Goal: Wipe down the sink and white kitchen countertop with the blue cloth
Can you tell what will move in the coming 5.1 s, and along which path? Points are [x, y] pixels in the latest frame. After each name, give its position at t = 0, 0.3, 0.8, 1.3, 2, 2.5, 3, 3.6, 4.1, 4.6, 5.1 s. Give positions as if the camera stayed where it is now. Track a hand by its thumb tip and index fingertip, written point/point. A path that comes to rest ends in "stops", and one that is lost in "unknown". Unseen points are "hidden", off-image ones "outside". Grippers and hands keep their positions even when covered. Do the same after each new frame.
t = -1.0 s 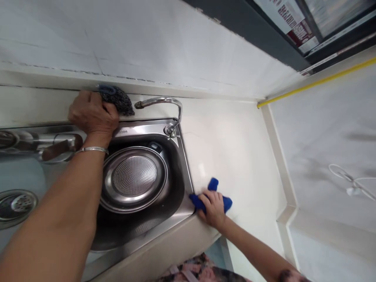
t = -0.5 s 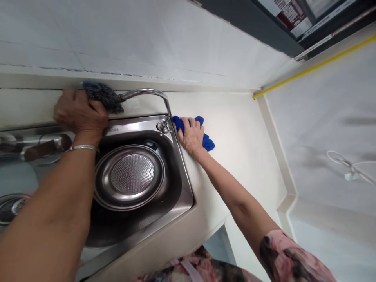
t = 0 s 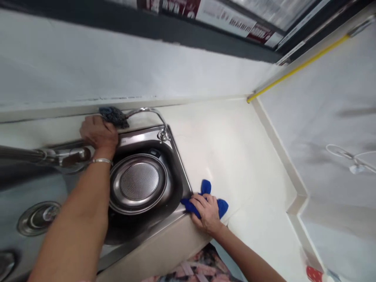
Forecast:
blue cloth: [205, 203] [207, 187] [248, 157] [207, 115] [199, 117] [218, 107] [183, 109] [236, 116] [213, 113] [198, 129] [196, 131]
left hand: [108, 123]/[101, 121] [147, 148]/[148, 143] [182, 142]/[173, 132] [183, 149]/[182, 132] [182, 146]/[185, 132] [183, 144]/[183, 136] [184, 143]/[183, 136] [181, 143]/[180, 136] [179, 145]/[180, 137] [183, 144]/[183, 138] [187, 153]/[192, 157]
right hand: [191, 211]/[189, 199] [196, 190]/[193, 180] [243, 152]/[250, 143] [200, 108]/[205, 101] [191, 113]/[188, 105] [216, 100]/[219, 93] [172, 109]/[169, 96] [230, 112]/[233, 106] [200, 109]/[200, 104] [189, 140]/[180, 133] [187, 137]/[177, 131]

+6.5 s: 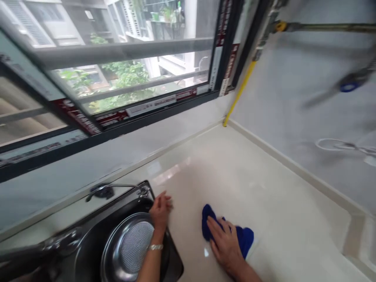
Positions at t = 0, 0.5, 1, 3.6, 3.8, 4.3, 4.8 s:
blue cloth: [226, 231] [323, 238] [269, 170] [306, 254] [351, 223] [261, 269] [261, 242]
left hand: [162, 197]/[163, 194] [181, 184]/[173, 176] [191, 177]/[179, 170] [269, 234]/[249, 216] [302, 206]/[276, 190] outside [247, 233]/[235, 215]
right hand: [217, 242]/[206, 223] [309, 220]/[314, 213] [260, 162]/[263, 156] outside/[352, 253] outside outside outside/[285, 266]

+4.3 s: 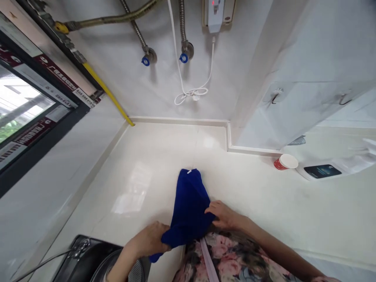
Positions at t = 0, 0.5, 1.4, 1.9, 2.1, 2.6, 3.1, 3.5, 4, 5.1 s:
blue cloth: [189, 208] [190, 191] [144, 208] [147, 208] [147, 207] [77, 226] [132, 167] [183, 183] [94, 225] [200, 190]
left hand: [167, 246]/[168, 244] [177, 195]/[169, 191] [105, 201]/[110, 197] [149, 207]/[136, 203] [164, 193]/[155, 185] [91, 203]/[81, 208] [150, 159]/[145, 154] [198, 191]/[196, 178] [113, 211]/[105, 208] [217, 206]/[218, 190]
right hand: [213, 220]/[204, 214] [213, 201]/[208, 190] [161, 183]/[153, 181] [186, 192]/[180, 191] [196, 183]/[189, 183] [199, 184]/[192, 183] [200, 184]/[194, 182] [205, 174]/[202, 173] [221, 191]/[216, 189] [234, 195]/[229, 194]

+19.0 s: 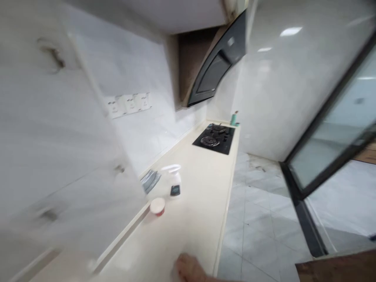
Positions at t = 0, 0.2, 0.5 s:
right hand: [180, 274]/[179, 274] [186, 276]/outside [186, 276]/outside

